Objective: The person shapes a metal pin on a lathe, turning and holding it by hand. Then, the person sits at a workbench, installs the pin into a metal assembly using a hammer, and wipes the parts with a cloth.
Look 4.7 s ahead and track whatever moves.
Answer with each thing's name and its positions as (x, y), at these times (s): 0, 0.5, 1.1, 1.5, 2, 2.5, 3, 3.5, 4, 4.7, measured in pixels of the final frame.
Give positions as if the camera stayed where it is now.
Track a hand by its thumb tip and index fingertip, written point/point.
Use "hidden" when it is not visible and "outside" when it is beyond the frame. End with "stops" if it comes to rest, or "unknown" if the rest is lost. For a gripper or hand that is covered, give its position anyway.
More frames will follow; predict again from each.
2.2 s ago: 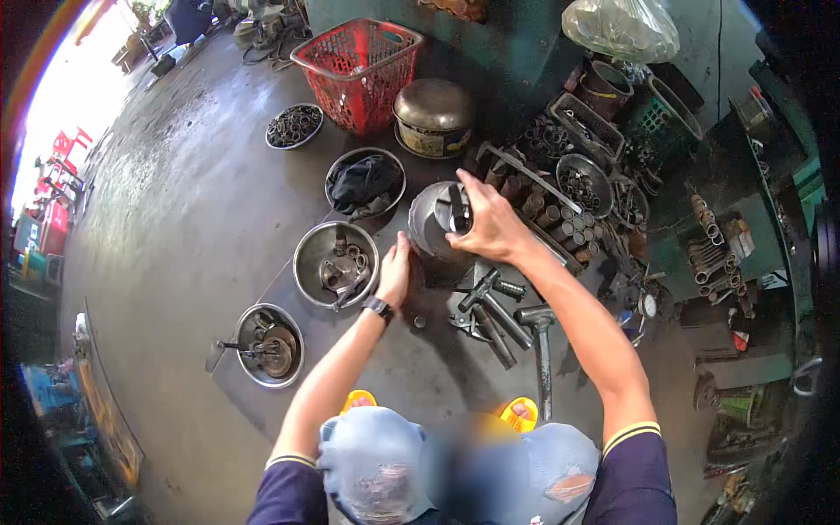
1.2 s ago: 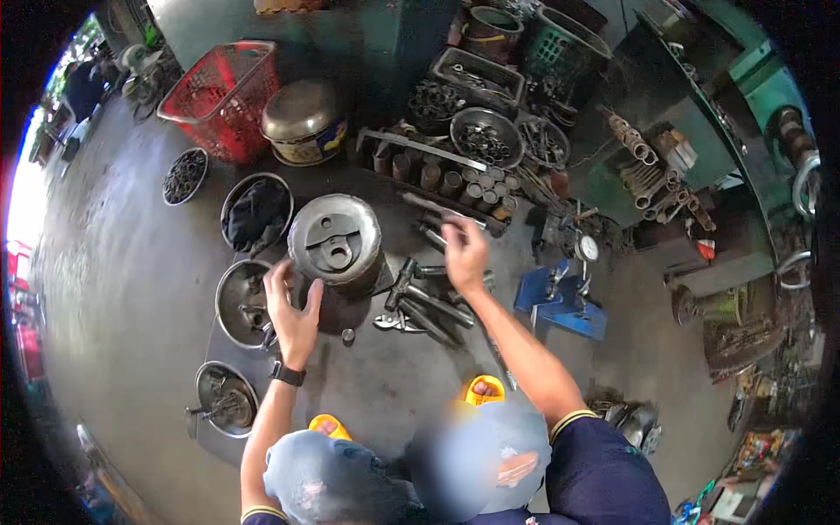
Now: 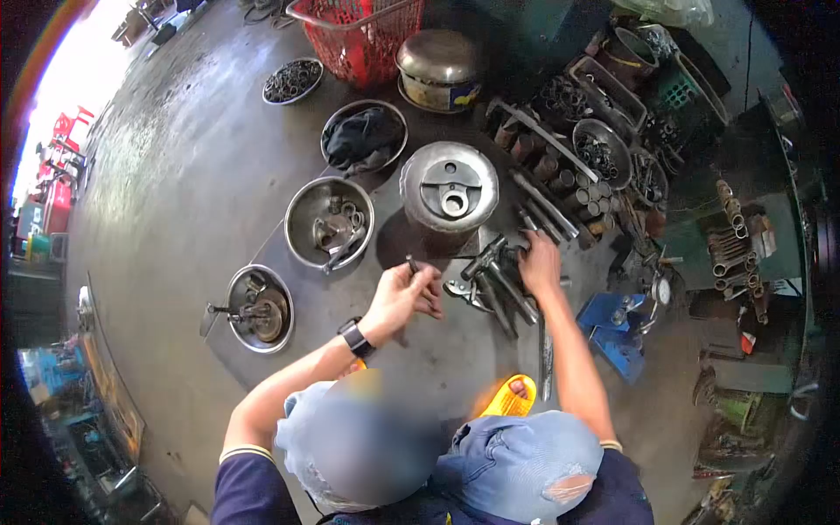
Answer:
short steel pin: hidden (546, 216) hidden hidden hidden hidden (525, 153) (516, 239) (621, 251) hidden
small dark cylindrical piece: (413, 265) (421, 175) hidden hidden hidden hidden (431, 164) (509, 238) (535, 252) (434, 200)
left hand: (429, 269)/(435, 274) (426, 187)/(429, 171) (455, 179)/(451, 163) (457, 181)/(450, 165) (456, 179)/(450, 163) (451, 187)/(454, 172) (435, 174)/(434, 164) (522, 255)/(521, 233) (536, 265)/(547, 243) (444, 206)/(447, 188)
right hand: (521, 248)/(524, 236) (543, 224)/(538, 213) (505, 225)/(498, 211) (503, 225)/(496, 212) (502, 226)/(495, 213) (474, 141)/(475, 133) (511, 167)/(516, 167) (525, 240)/(511, 233) (616, 247)/(618, 244) (427, 306)/(426, 281)

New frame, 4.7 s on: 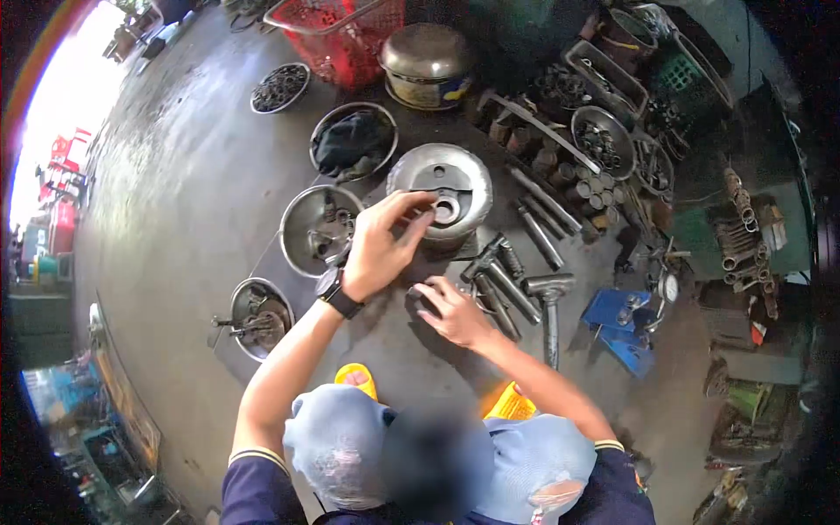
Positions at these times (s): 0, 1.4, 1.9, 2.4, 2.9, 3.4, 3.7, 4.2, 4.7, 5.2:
short steel pin: (413, 298) (434, 319) (431, 327) (442, 255) (432, 170) (433, 182) stops
left hand: (429, 218)/(431, 199) (447, 222)/(434, 137) (448, 219)/(430, 131) (443, 223)/(425, 137) (436, 229)/(426, 164) (436, 231)/(434, 200) stops
right hand: (424, 313)/(422, 288) (434, 336)/(435, 318) (430, 342)/(429, 324) (453, 279)/(452, 256) (441, 225)/(449, 186) (440, 226)/(445, 191) (438, 225)/(452, 192) stops

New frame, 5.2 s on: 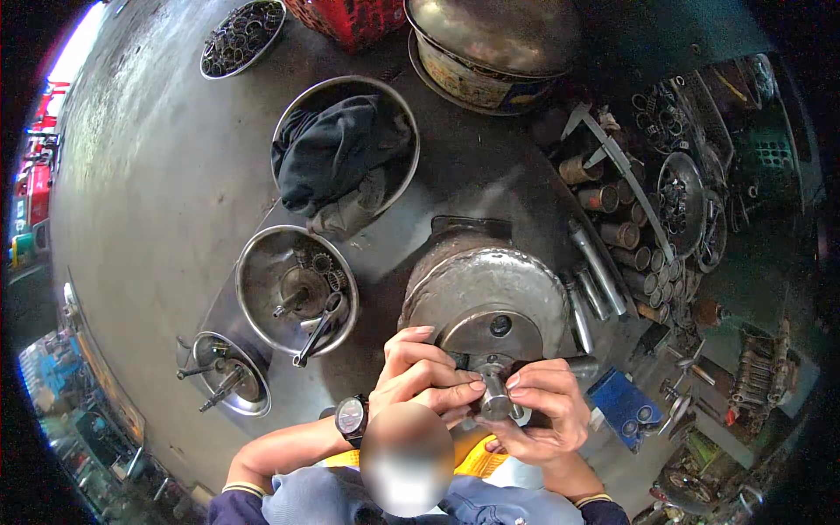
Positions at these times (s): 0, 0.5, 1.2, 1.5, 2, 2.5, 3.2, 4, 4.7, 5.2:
short steel pin: (495, 394) (496, 394) (494, 383) (495, 383) (496, 391) (496, 396) (495, 402) (494, 404) (488, 389) (506, 377)
steel hammer: (583, 366) (583, 366) (583, 366) (583, 366) (577, 423) (550, 410) (581, 501) hidden (580, 407) (573, 428)
left hand: (468, 406)/(484, 387) (469, 406)/(484, 384) (473, 402)/(499, 386) (479, 406)/(485, 397) (482, 413)/(481, 403) (483, 425)/(484, 420) (493, 424)/(497, 411) (492, 429)/(494, 413) (495, 414)/(501, 398) (506, 420)/(499, 402)
right hand: (474, 414)/(516, 391) (476, 414)/(515, 396) (577, 396)/(605, 386) (568, 403)/(582, 397) (565, 468)/(555, 469) (526, 514)/(544, 475) outside unknown

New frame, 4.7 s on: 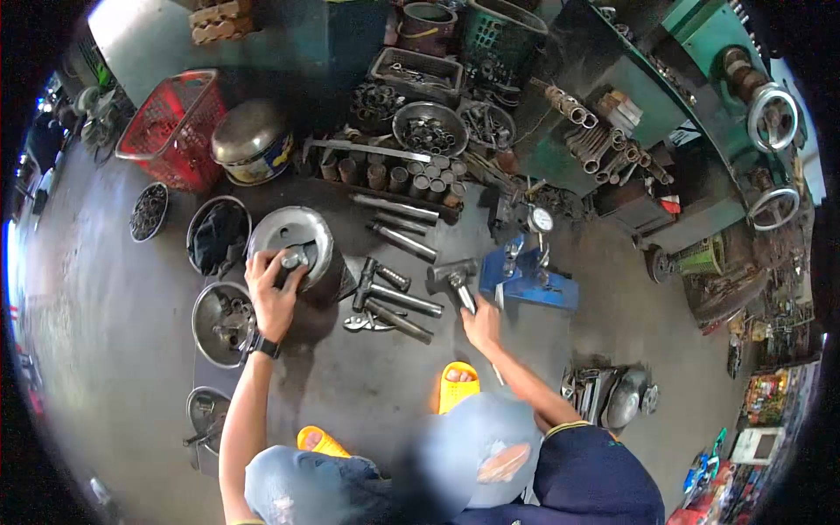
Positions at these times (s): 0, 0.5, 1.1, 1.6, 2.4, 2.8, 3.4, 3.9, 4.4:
short steel pin: (290, 261) (291, 247) (292, 229) stops
steel hammer: (462, 291) (457, 301) (450, 315) stops
dark grey-brown rag: (230, 260) (227, 256) (224, 252) (160, 128) (79, 231) (58, 215) (310, 110) (343, 186) (333, 191)
black cloth: (218, 232) (218, 232) (222, 227) (249, 111) (217, 200) (216, 236) stops
left hand: (301, 271)/(288, 254) (303, 266)/(287, 254) (205, 241)/(195, 237) (115, 172)/(115, 156) (51, 224)/(63, 225) unknown
right hand: (463, 310)/(472, 303) (354, 259)/(348, 237) (324, 248)/(314, 228) (225, 99)/(216, 98) (197, 188)/(195, 188) (176, 179)/(202, 201) (313, 24)/(277, 33) (390, 149)/(388, 127) (363, 147)/(354, 109)

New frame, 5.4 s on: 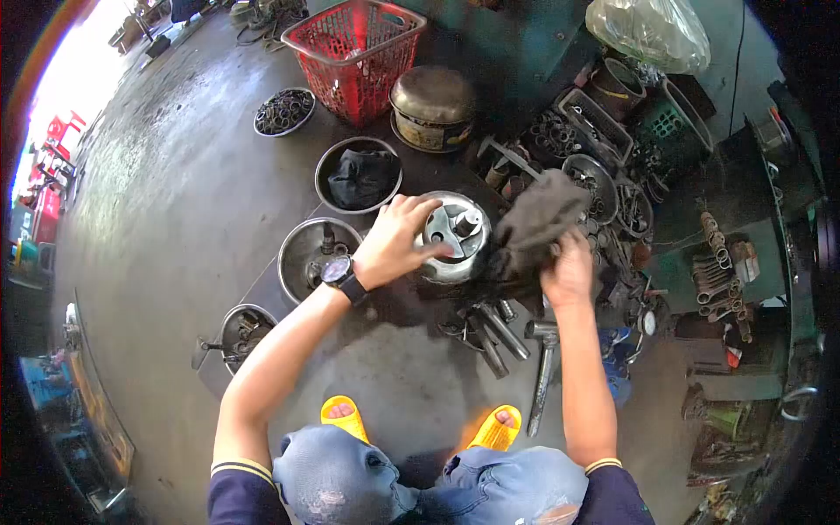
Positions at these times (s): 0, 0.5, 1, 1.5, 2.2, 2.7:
dark grey-brown rag: (535, 226) (447, 209) (464, 232) (505, 220) (520, 296) (536, 298)
small metal ring: hidden hidden hidden (339, 256) (473, 219) (471, 230)
left hand: (446, 250)/(437, 204) (448, 261)/(436, 213) (438, 256)/(427, 211) (354, 268)/(345, 271) (474, 231)/(481, 199) (465, 202)/(421, 214)
right hand: (556, 223)/(546, 212) (461, 220)/(468, 218) (466, 228)/(475, 211) (516, 186)/(515, 177) (555, 265)/(537, 257) (594, 274)/(574, 265)

